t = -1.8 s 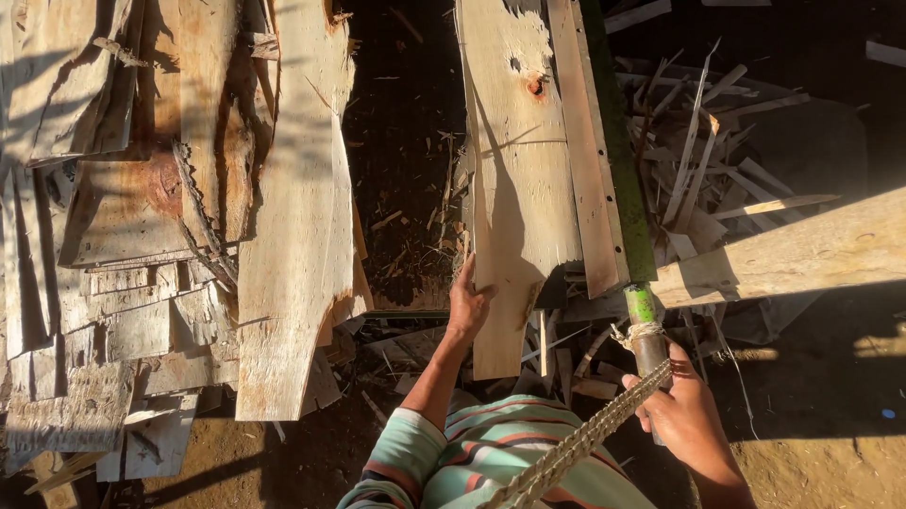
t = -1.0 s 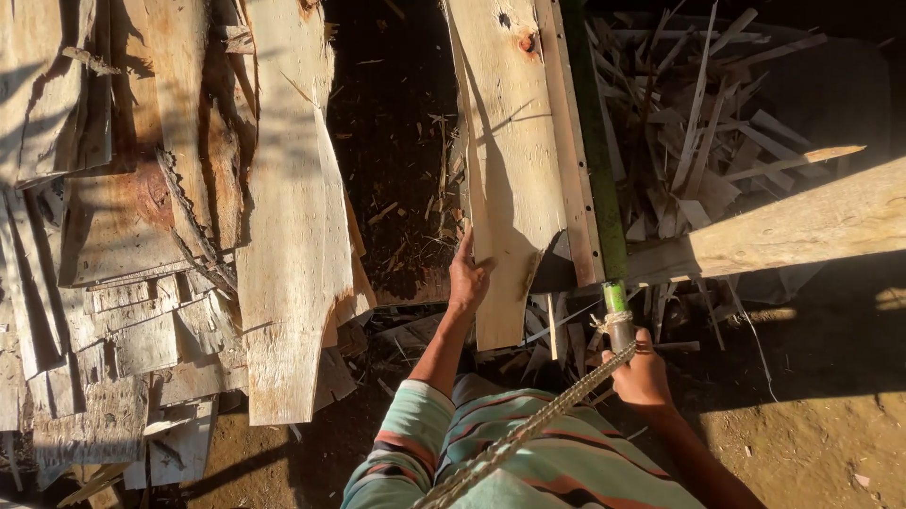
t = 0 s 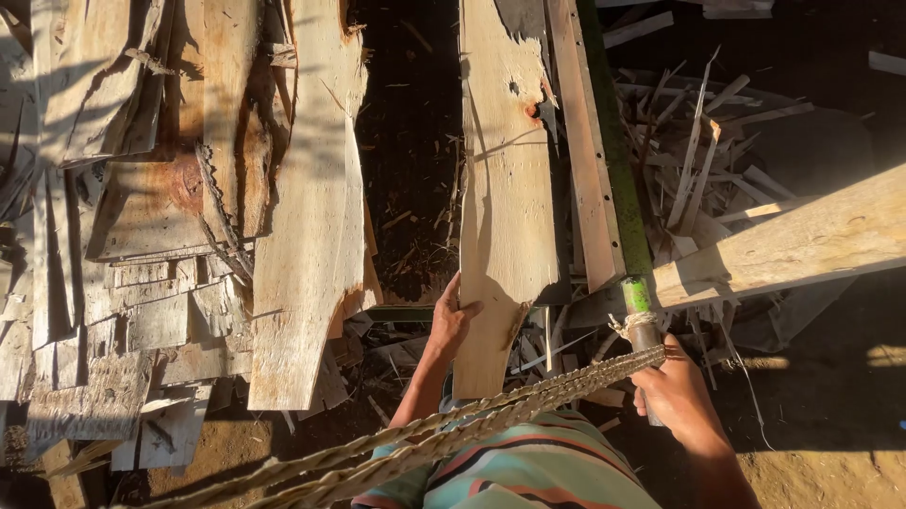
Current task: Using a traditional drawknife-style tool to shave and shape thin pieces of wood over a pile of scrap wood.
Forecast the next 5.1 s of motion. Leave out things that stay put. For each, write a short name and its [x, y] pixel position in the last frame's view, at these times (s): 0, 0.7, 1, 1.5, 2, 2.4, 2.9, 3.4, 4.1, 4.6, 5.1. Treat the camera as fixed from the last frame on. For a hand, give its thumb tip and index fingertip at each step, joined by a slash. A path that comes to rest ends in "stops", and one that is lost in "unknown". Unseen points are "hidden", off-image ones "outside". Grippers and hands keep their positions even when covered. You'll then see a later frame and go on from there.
green lever cutter blade with pipe handle: [606, 163] [610, 165] [615, 175] [617, 180] [604, 195] [625, 193] [590, 198] [604, 184] [611, 191] [610, 194] [577, 202]
veneer sheet with reddish knot: [507, 184] [475, 250] [458, 261] [404, 276] [375, 207] [374, 196] [365, 207] [433, 193] [383, 198] [423, 202] [420, 215]
left hand: [481, 304]/[465, 268] [360, 344]/[355, 304] [457, 353]/[461, 361] [440, 322]/[434, 318] [321, 237]/[315, 234] [312, 229]/[297, 230] [344, 224]/[339, 227] [386, 158]/[376, 143] [406, 227]/[389, 229] [461, 237]/[442, 238] [457, 246]/[443, 247]
right hand: [630, 367]/[638, 350] [626, 359]/[639, 351] [623, 362]/[641, 354] [621, 366]/[642, 360] [610, 373]/[626, 361] [641, 363]/[654, 348] [595, 381]/[607, 371] [620, 388]/[620, 386] [616, 377]/[630, 379] [627, 370]/[639, 364] [584, 373]/[590, 361]

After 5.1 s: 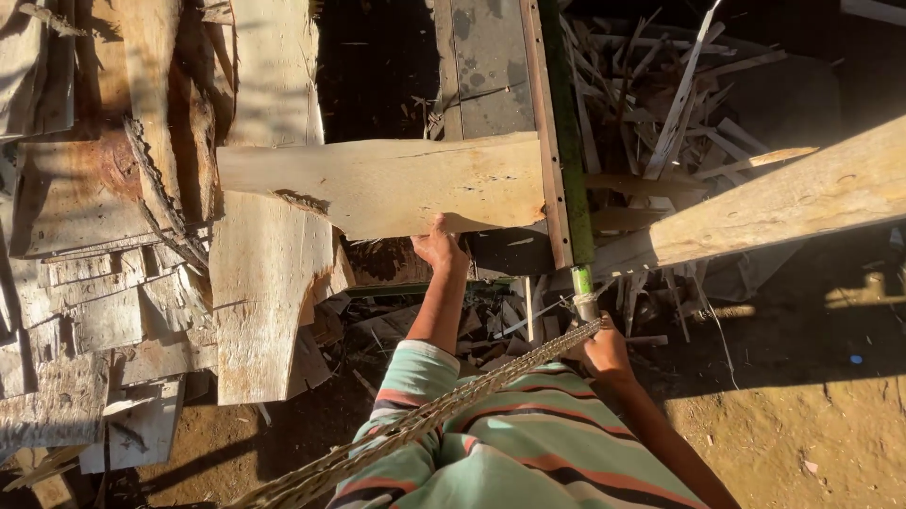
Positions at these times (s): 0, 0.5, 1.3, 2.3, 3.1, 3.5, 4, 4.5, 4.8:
green lever cutter blade with pipe handle: [561, 156] [585, 131] [604, 135] [583, 151] [575, 157] [584, 161] [626, 167] stops
veneer sheet with reddish knot: [396, 184] [386, 186] [484, 167] [506, 150] [497, 145] [467, 146] [484, 186] [476, 173] [472, 184]
narrow veneer offcut strip: hidden hidden hidden hidden hidden hidden [528, 207] [506, 170] [518, 194]
left hand: [439, 214]/[424, 215] [418, 208]/[403, 202] [459, 223]/[423, 190] [475, 192]/[458, 157] [472, 191]/[455, 163] [456, 191]/[436, 157] [501, 244]/[474, 213] [513, 237]/[482, 200] [511, 244]/[484, 206]
right hand: [580, 329]/[585, 318] [608, 339]/[614, 347] [608, 334]/[624, 322] [600, 335]/[624, 318] [586, 333]/[599, 321] [592, 336]/[615, 328] [583, 312]/[594, 300] [537, 286]/[539, 283] [539, 299]/[539, 292]

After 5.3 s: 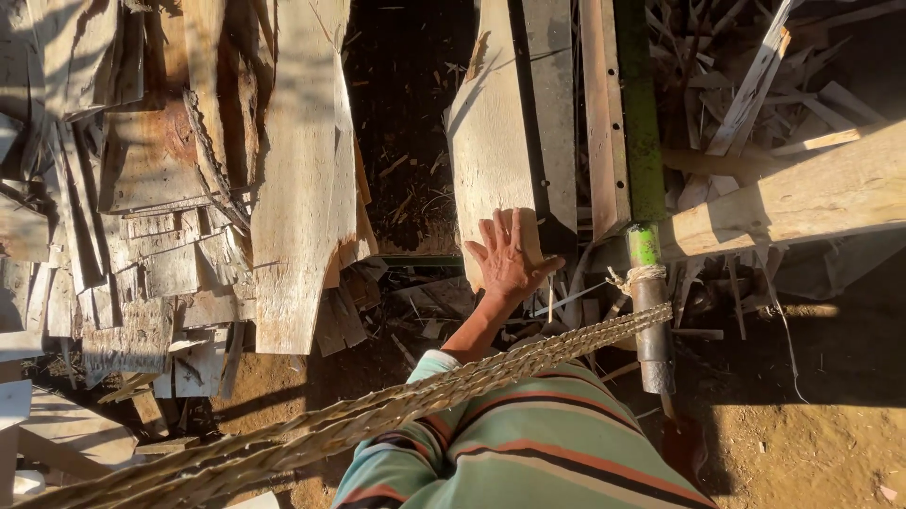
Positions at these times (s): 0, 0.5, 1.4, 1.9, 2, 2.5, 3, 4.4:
green lever cutter blade with pipe handle: [627, 134] [638, 125] [505, 140] [527, 124] [553, 137] [542, 125] [600, 81] [587, 75]
veneer sheet with reddish knot: [491, 148] [487, 148] [458, 172] [466, 159] [463, 158] [424, 159] [483, 258] hidden
long pale veneer sheet with ragged edge: [304, 163] [304, 163] [304, 163] [304, 163] [304, 163] [304, 163] [304, 163] [318, 143]
left hand: [563, 265]/[515, 209] [501, 270]/[495, 236] [366, 171]/[347, 157] [382, 155]/[361, 143] [379, 155]/[368, 141] [360, 201]/[357, 202] [438, 341]/[438, 329] [303, 345]/[287, 322]
right hand: [636, 370]/[646, 368] [658, 317]/[640, 294] [592, 325]/[624, 261] [600, 325]/[622, 294] [583, 321]/[621, 300] [611, 316]/[624, 315] [692, 257]/[686, 252] [354, 338]/[364, 325]

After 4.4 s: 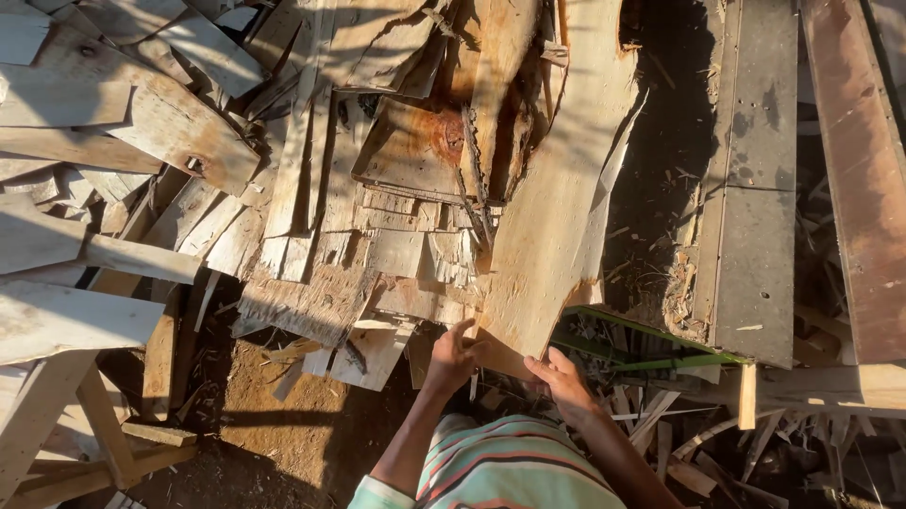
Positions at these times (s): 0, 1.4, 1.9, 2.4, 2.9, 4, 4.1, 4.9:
green lever cutter blade with pipe handle: [871, 198] [871, 198] [871, 198] [871, 198] [871, 198] [871, 198] [871, 198] outside
long pale veneer sheet with ragged edge: [566, 177] [711, 241] [688, 253] [645, 209] [596, 247] [640, 201] [671, 206] [735, 250]
thin orange veneer sliver: hidden hidden hidden hidden hidden [729, 391] [753, 406] hidden
left hand: [484, 342]/[470, 314] [658, 330]/[659, 316] [634, 293]/[603, 277] [598, 261]/[602, 261] [509, 354]/[503, 346] [606, 259]/[606, 252] [655, 261]/[656, 240] [669, 387]/[653, 381]
right hand: [531, 356]/[527, 347] [663, 390]/[723, 367] [686, 411]/[692, 373] [674, 354]/[693, 339] [652, 262]/[643, 252] [712, 465]/[718, 467] [733, 493]/[738, 493] outside

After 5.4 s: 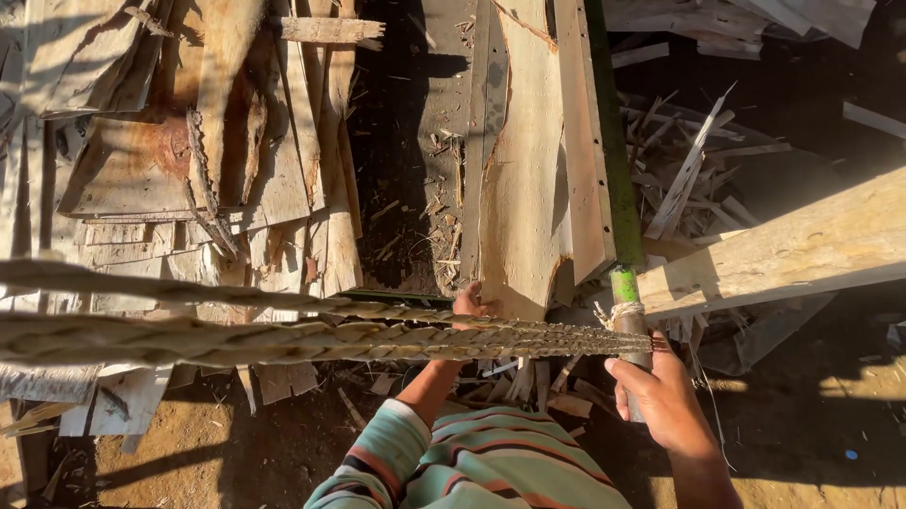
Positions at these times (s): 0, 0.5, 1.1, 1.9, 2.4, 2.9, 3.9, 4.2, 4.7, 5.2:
green lever cutter blade with pipe handle: [602, 156] [595, 159] [572, 154] [568, 145] [578, 141] [568, 170] stops
long pale veneer sheet with ragged edge: [524, 163] [531, 165] [523, 173] [522, 170] [514, 185] [510, 223] [445, 215] [439, 188] [472, 136] [500, 183]
long veneer edge strip: hidden hidden hidden hidden [549, 191] [549, 191] [588, 304] [564, 303] hidden hidden
left hand: [501, 301]/[489, 281] [508, 283]/[493, 262] [508, 276]/[494, 258] [507, 271]/[491, 254] [496, 305]/[485, 285] [482, 348]/[474, 332] [448, 327]/[443, 330] [438, 316]/[434, 301] [464, 334]/[454, 293] [493, 341]/[502, 328]
right hand: [609, 362]/[616, 343] [609, 362]/[621, 353] [599, 352]/[611, 340] [587, 351]/[601, 343] [596, 353]/[606, 340] [566, 334]/[563, 326] [603, 334]/[597, 339] [607, 340]/[603, 337] [632, 317]/[639, 298] [531, 360]/[527, 351]

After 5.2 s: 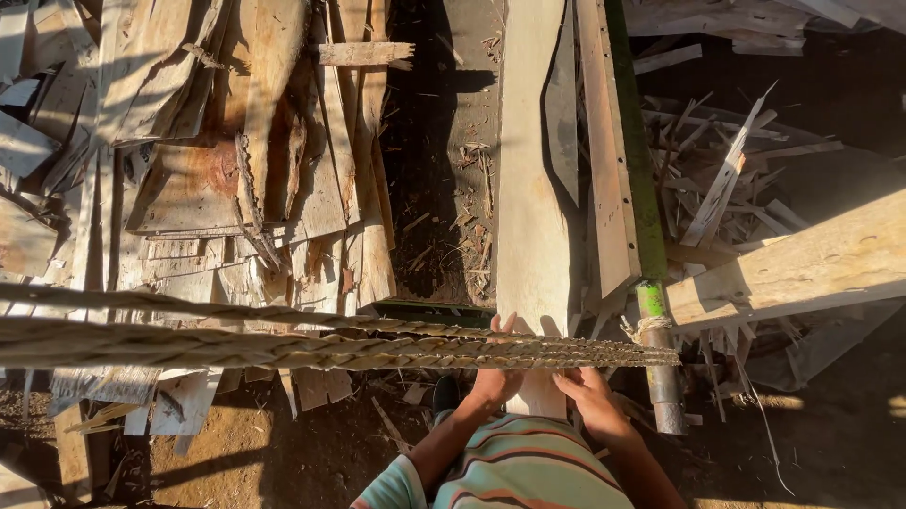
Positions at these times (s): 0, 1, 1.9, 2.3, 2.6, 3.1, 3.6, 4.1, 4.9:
green lever cutter blade with pipe handle: [626, 170] [626, 170] [626, 170] [626, 170] [598, 191] [590, 198] [589, 203] [597, 179] [606, 174]
long pale veneer sheet with ragged edge: [531, 198] [453, 255] [289, 253] [272, 181] [325, 191] [323, 159] [335, 169] [301, 180] [444, 213]
left hand: [525, 353]/[535, 341] [350, 380]/[352, 359] [310, 250]/[328, 253] [225, 178]/[250, 175] [308, 202]/[319, 196] [334, 165]/[320, 159] [347, 177]/[351, 176] [342, 164]/[352, 167] [385, 391]/[373, 372]
right hand: [565, 373]/[560, 364] [527, 350]/[516, 324] [377, 292]/[370, 291] [590, 386]/[574, 367] [634, 386]/[634, 364] [609, 391]/[614, 390] [581, 373]/[600, 361] [617, 386]/[626, 396] [624, 379]/[628, 388]

